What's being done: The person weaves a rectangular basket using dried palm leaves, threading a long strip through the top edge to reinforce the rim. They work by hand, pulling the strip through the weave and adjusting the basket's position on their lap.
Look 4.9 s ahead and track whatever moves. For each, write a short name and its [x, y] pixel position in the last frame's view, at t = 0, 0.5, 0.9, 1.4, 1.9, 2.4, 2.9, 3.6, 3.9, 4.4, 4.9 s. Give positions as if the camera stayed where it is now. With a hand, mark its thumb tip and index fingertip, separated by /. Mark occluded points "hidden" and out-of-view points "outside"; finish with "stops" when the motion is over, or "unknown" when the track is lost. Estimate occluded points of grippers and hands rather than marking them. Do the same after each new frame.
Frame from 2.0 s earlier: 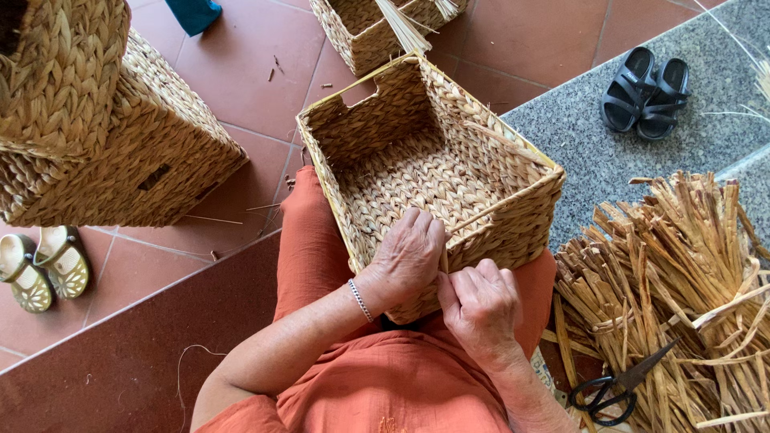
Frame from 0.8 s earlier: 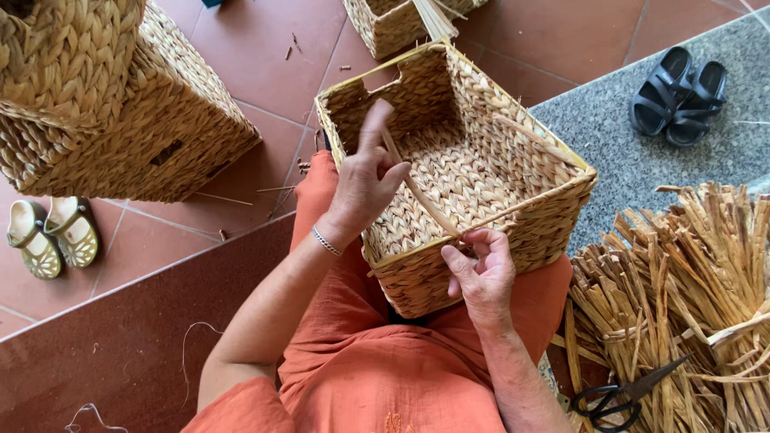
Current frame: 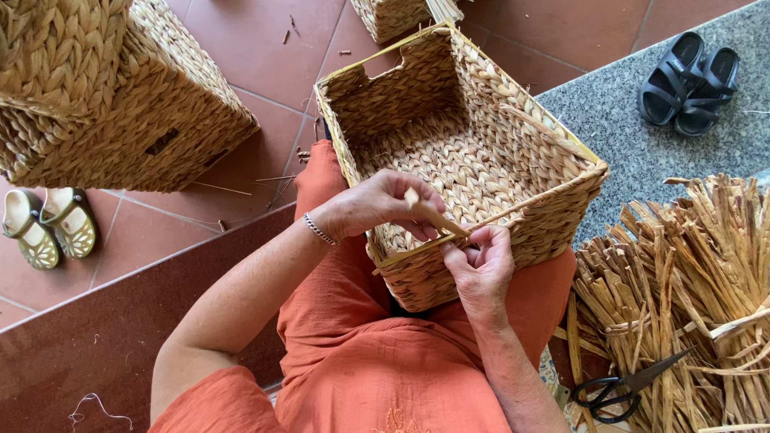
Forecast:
long dried palm leaf strip: [433, 215] [434, 213] [436, 212] [440, 209] [442, 209] [455, 258] [463, 283] [453, 299] [420, 306] [429, 321] [405, 174]
left hand: [428, 209]/[438, 211] [433, 236]/[436, 218] [434, 232]/[428, 211] [440, 235]/[438, 217] [445, 233]/[453, 216] [440, 225]/[447, 219] [440, 245]/[453, 221] [440, 250]/[452, 224] [441, 259]/[448, 243] [435, 281]/[454, 259] [411, 175]/[411, 160]
right hand: [447, 246]/[473, 238] [446, 246]/[472, 240] [447, 246]/[470, 242] [447, 246]/[467, 241] [445, 247]/[460, 240] [479, 296]/[486, 302] [480, 335]/[489, 322] [448, 292]/[451, 312] [476, 252]/[473, 249] [456, 232]/[458, 227] [447, 237]/[451, 236]

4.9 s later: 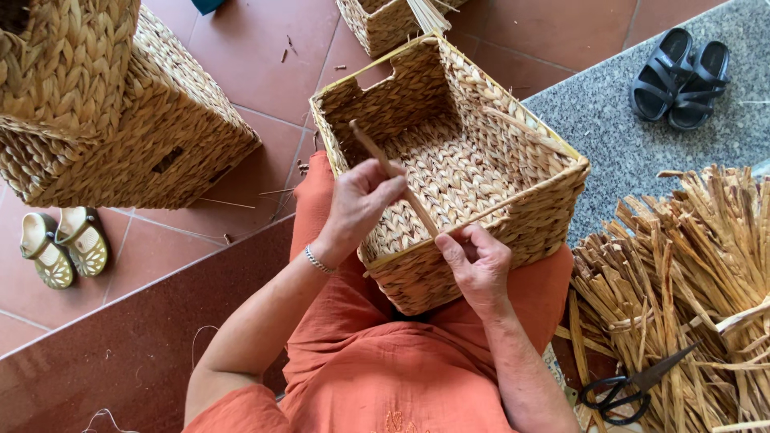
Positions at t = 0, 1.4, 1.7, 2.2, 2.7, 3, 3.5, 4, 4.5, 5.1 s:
long dried palm leaf strip: [397, 178] [427, 222] [427, 219] [428, 219] [446, 267] [453, 285] [431, 266] [400, 217] [401, 198] [419, 218]
left hand: [403, 179]/[403, 165] [435, 240]/[439, 228] [428, 232]/[437, 222] [430, 240]/[439, 228] [434, 240]/[446, 225] [427, 263]/[439, 235] [427, 247]/[435, 224] [416, 224]/[421, 212] [400, 197]/[410, 176] [414, 212]/[422, 211]
right hand: [442, 238]/[446, 237] [441, 249]/[455, 233] [442, 249]/[462, 233] [441, 250]/[455, 242] [473, 310]/[481, 315] [476, 335]/[484, 336] [421, 289]/[433, 303] [461, 245]/[472, 245] [438, 250]/[463, 241] [427, 267]/[431, 247]

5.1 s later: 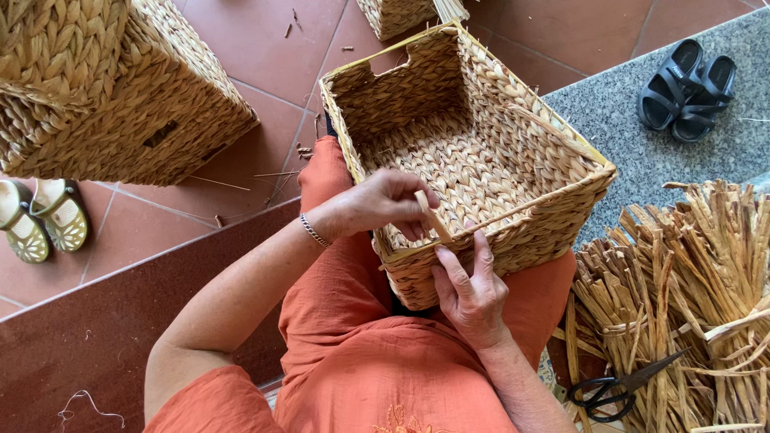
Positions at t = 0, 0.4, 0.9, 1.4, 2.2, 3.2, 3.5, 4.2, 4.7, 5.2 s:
long dried palm leaf strip: [431, 215] [428, 217] [432, 225] [436, 225] [446, 262] [404, 206] [414, 212] [428, 211] [417, 228] [418, 234]
left hand: [427, 209]/[434, 209] [427, 228]/[438, 214] [426, 240]/[443, 228] [430, 241]/[451, 222] [435, 250]/[440, 230] [426, 219]/[425, 209] [420, 206]/[397, 122] [417, 190]/[416, 183] [422, 227]/[438, 197] [395, 228]/[412, 199]
right hand: [435, 265]/[442, 246] [435, 265]/[441, 244] [434, 266]/[449, 246] [439, 250]/[448, 248] [456, 281]/[448, 281] [448, 247]/[456, 227] [446, 248]/[436, 229] [449, 260]/[435, 242] [454, 261]/[439, 236] [452, 259]/[442, 239]

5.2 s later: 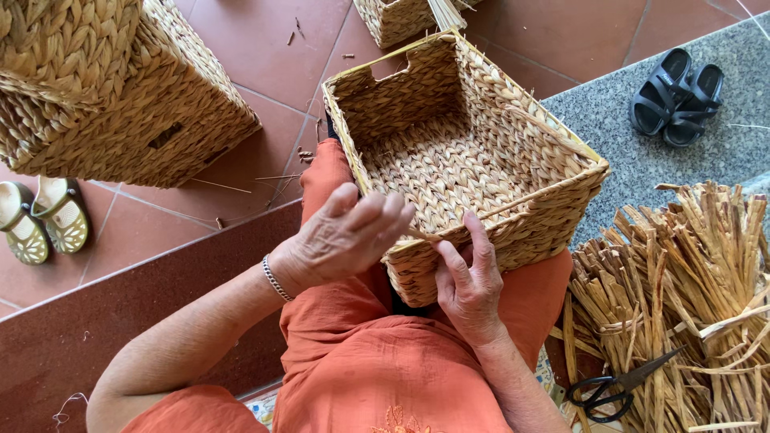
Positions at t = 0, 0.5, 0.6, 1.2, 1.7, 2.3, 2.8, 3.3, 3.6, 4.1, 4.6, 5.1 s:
long dried palm leaf strip: [417, 233] [426, 220] [426, 220] [426, 223] [436, 254] [452, 266] [423, 260] [414, 224] [412, 202] [416, 214] [427, 224] [419, 222]
left hand: [395, 228]/[412, 198] [425, 220]/[433, 215] [425, 228]/[434, 218] [429, 235]/[441, 227] [421, 243]/[443, 227] [421, 251]/[428, 236] [422, 248]/[426, 234] [415, 227]/[420, 196] [410, 202]/[404, 136] [397, 202]/[405, 193] [420, 227]/[423, 216] [418, 231]/[423, 224]
right hand: [450, 259]/[441, 239] [450, 261]/[438, 237] [450, 259]/[438, 238] [437, 256]/[450, 242] [442, 272]/[451, 277] [488, 284]/[437, 297] [413, 278]/[417, 296] [437, 257]/[444, 247] [433, 256]/[430, 242] [434, 264]/[419, 244] [436, 264]/[422, 244] [425, 261]/[425, 248]

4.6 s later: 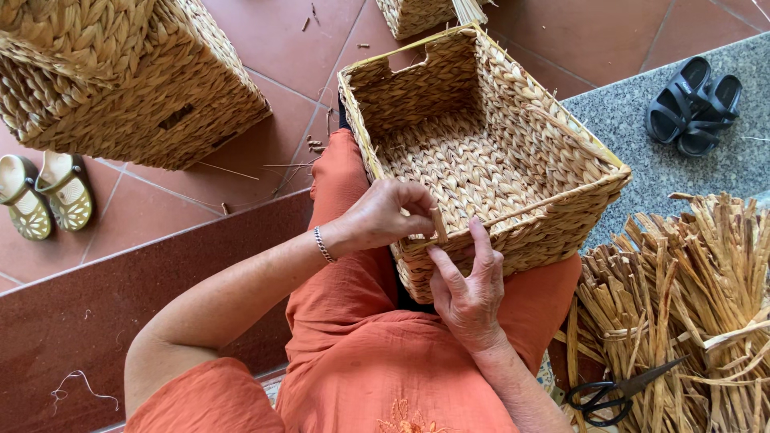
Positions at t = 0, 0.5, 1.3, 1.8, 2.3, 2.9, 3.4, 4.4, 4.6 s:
long dried palm leaf strip: [438, 224] [431, 221] [430, 261] [437, 274] [420, 270] [415, 251] [421, 213] [430, 230] [431, 230]
left hand: [432, 226]/[435, 215] [430, 230]/[435, 224] [432, 230]/[436, 223] [410, 254]/[423, 236] [423, 252]/[419, 238] [406, 251]/[430, 214] [426, 211]/[429, 177] [421, 232]/[432, 220] [425, 234]/[433, 222]
right hand: [446, 264]/[433, 244] [435, 261]/[437, 248] [436, 279]/[443, 284] [444, 304]/[449, 311] [421, 300]/[427, 301] [435, 242]/[435, 233] [442, 251]/[433, 240] [443, 261]/[431, 245] [444, 260]/[431, 245]

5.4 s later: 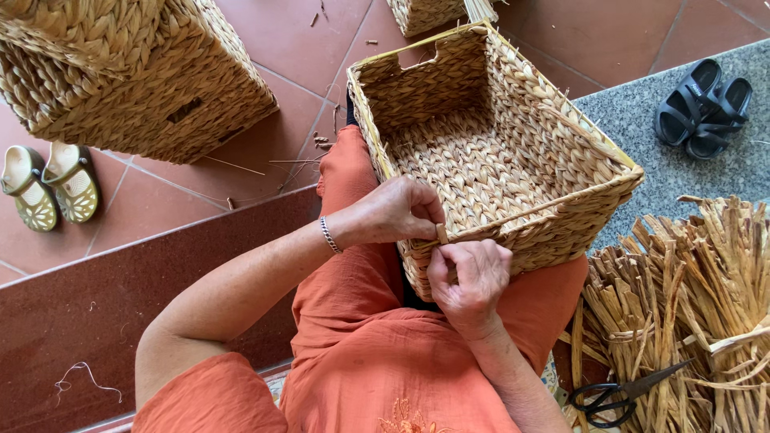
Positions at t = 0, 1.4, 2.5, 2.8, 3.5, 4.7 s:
long dried palm leaf strip: [442, 235] [430, 239] [429, 228] [432, 235] [433, 227] [421, 253]
left hand: [434, 231]/[439, 223] [426, 248]/[424, 241] [410, 231]/[418, 219] [413, 232]/[421, 214] [426, 222]/[433, 215] [415, 256]/[421, 236]
right hand: [437, 247]/[444, 250] [437, 245]/[436, 226] [446, 258]/[430, 242] [445, 259]/[431, 236] [445, 257]/[429, 238] [414, 265]/[426, 264]

